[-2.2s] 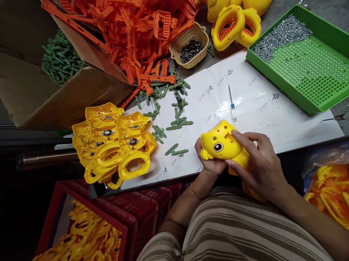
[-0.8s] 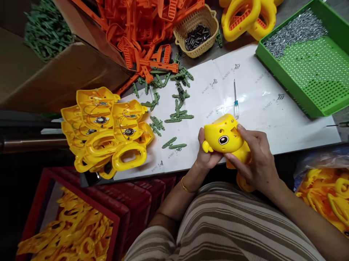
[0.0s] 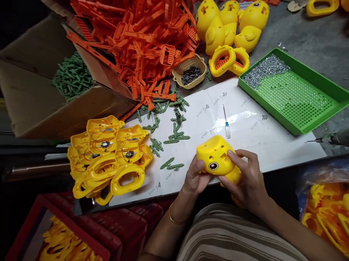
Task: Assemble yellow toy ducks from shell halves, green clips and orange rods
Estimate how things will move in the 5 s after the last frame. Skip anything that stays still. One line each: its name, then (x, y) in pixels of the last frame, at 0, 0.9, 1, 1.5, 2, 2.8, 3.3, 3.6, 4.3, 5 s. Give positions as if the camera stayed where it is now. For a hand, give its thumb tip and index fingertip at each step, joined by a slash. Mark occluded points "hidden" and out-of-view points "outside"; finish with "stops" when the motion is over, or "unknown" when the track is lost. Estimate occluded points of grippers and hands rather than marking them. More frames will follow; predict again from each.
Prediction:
assembled yellow toy duck: (228, 170) (220, 171) (220, 172) (221, 175) (226, 177) (225, 177) (224, 179) (224, 179) (227, 178) (228, 177)
small blue-handled screwdriver: (226, 122) (226, 122) (226, 122) (255, 118) (244, 134) (241, 146) (233, 164) (228, 170) (238, 138) (244, 115)
left hand: (202, 158)/(214, 145) (200, 158)/(211, 148) (198, 156)/(209, 148) (199, 156)/(210, 149) (204, 157)/(216, 147) (203, 155)/(214, 147) (204, 156)/(216, 153) (205, 157)/(216, 154) (205, 156)/(217, 151) (207, 155)/(222, 142)
right hand: (222, 174)/(228, 151) (224, 172)/(226, 145) (235, 148)/(230, 128) (253, 120)/(250, 112) (248, 136)/(246, 128) (244, 155)/(236, 147) (243, 177)/(232, 174) (232, 175)/(222, 176) unknown

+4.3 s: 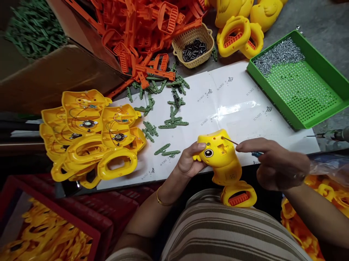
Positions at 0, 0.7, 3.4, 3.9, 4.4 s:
assembled yellow toy duck: (226, 167) (228, 167) (247, 149) (238, 153) (242, 154)
small blue-handled screwdriver: (245, 123) (252, 103) stops
left hand: (205, 145)/(217, 140) (208, 143)/(223, 131) (263, 172)/(244, 151) (258, 172)/(247, 150) (254, 168)/(243, 152)

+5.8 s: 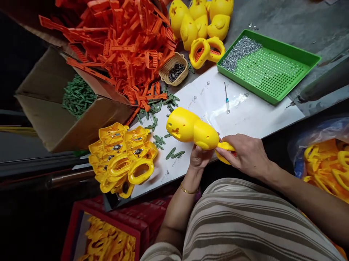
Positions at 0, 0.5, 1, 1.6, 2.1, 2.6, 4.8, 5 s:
assembled yellow toy duck: (202, 133) (220, 149) (231, 153) (237, 147) (227, 139) (218, 109) (209, 12) (209, 12)
left hand: (200, 145)/(210, 128) (223, 167)/(222, 146) (230, 160)/(223, 138) (228, 153)/(220, 163) (207, 123)/(209, 132) (223, 126)/(222, 121) (231, 110)/(233, 104) (248, 132)/(250, 128)
right hand: (219, 148)/(223, 143) (226, 156)/(218, 124) (241, 126)/(224, 128) (253, 105)/(224, 123) (242, 113)/(222, 124) (230, 109)/(227, 129) (329, 164)/(335, 161) outside

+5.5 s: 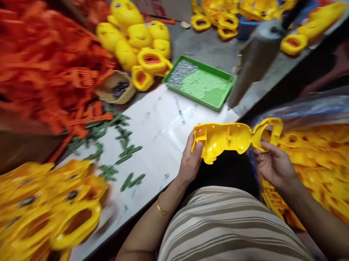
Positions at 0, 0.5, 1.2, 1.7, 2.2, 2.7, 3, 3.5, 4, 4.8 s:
yellow duck shell half: (236, 138) (184, 141) (174, 155) (174, 155) (174, 155) (174, 155) (174, 155) (174, 153) (181, 162) (164, 167)
green plastic clip: hidden hidden hidden hidden (130, 123) (121, 114) (136, 122) (169, 119) (178, 131) (167, 138)
green plastic clip: hidden hidden hidden hidden (80, 145) (100, 152) (110, 143) (124, 131) (118, 141) (103, 164)
green plastic clip: hidden hidden hidden hidden hidden hidden (140, 131) (140, 135) (140, 139) (140, 139)
left hand: (200, 142)/(200, 127) (154, 131)/(162, 134) (128, 147)/(123, 145) (124, 133)/(120, 138) (109, 140)/(108, 142) (135, 147)/(141, 139) (119, 125)/(126, 121) (163, 133)/(150, 123) (167, 148)/(161, 136) (137, 157)/(144, 142)
right hand: (263, 142)/(262, 141) (213, 190)/(213, 193) (185, 157)/(176, 155) (125, 128)/(118, 131) (133, 128)/(130, 129) (122, 117)/(118, 117) (136, 118)/(135, 116) (163, 118)/(163, 111) (175, 129)/(172, 127) (161, 136)/(155, 132)

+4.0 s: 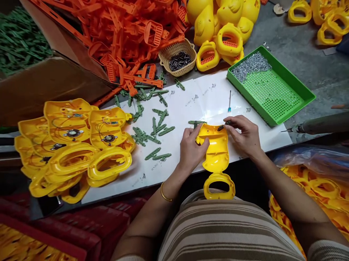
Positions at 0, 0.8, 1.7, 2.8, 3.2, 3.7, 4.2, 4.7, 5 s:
green plastic clip: (224, 127) (218, 131) (220, 132) (218, 131) (209, 131) stops
green plastic clip: (190, 119) (183, 142) (198, 129) (204, 132) (199, 134) stops
orange rod with ribbed grip: hidden hidden hidden hidden hidden (109, 71) (236, 149) (223, 157) (225, 155)
left hand: (204, 139)/(204, 124) (189, 139)/(195, 126) (202, 130)/(204, 128) (208, 135)/(209, 132) (156, 85)/(158, 84) (109, 36)/(101, 46) (203, 142)/(199, 135) (200, 137)/(203, 130) (200, 138)/(203, 131)
right hand: (226, 125)/(223, 121) (223, 130)/(216, 122) (232, 131)/(234, 117) (217, 133)/(216, 130) (222, 134)/(221, 122) (235, 133)/(232, 126) (231, 157)/(227, 141) (220, 158)/(215, 145) (221, 154)/(218, 141)

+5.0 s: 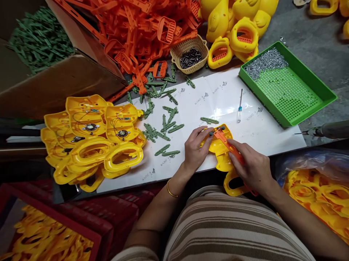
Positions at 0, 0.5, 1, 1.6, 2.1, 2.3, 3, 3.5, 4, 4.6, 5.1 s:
orange rod with ribbed grip: (234, 154) (236, 157) (235, 156) (243, 158) (239, 157) (240, 157) (234, 158) (235, 161) (234, 160) (231, 164) (227, 167)
left hand: (210, 136)/(213, 129) (211, 136)/(213, 129) (211, 135)/(213, 129) (212, 136)/(217, 127) (213, 136)/(220, 128) (214, 136)/(220, 128) (214, 136)/(220, 129) (215, 135)/(218, 129) (213, 137)/(216, 134) (218, 136)/(212, 128) (219, 134)/(220, 128)
right hand: (231, 153)/(228, 140) (231, 153)/(228, 140) (230, 152)/(227, 138) (233, 151)/(227, 142) (233, 152)/(229, 139) (233, 152)/(229, 141) (228, 156)/(225, 143) (229, 154)/(226, 142) (228, 156)/(224, 142) (224, 155)/(222, 144) (221, 132)/(217, 129)

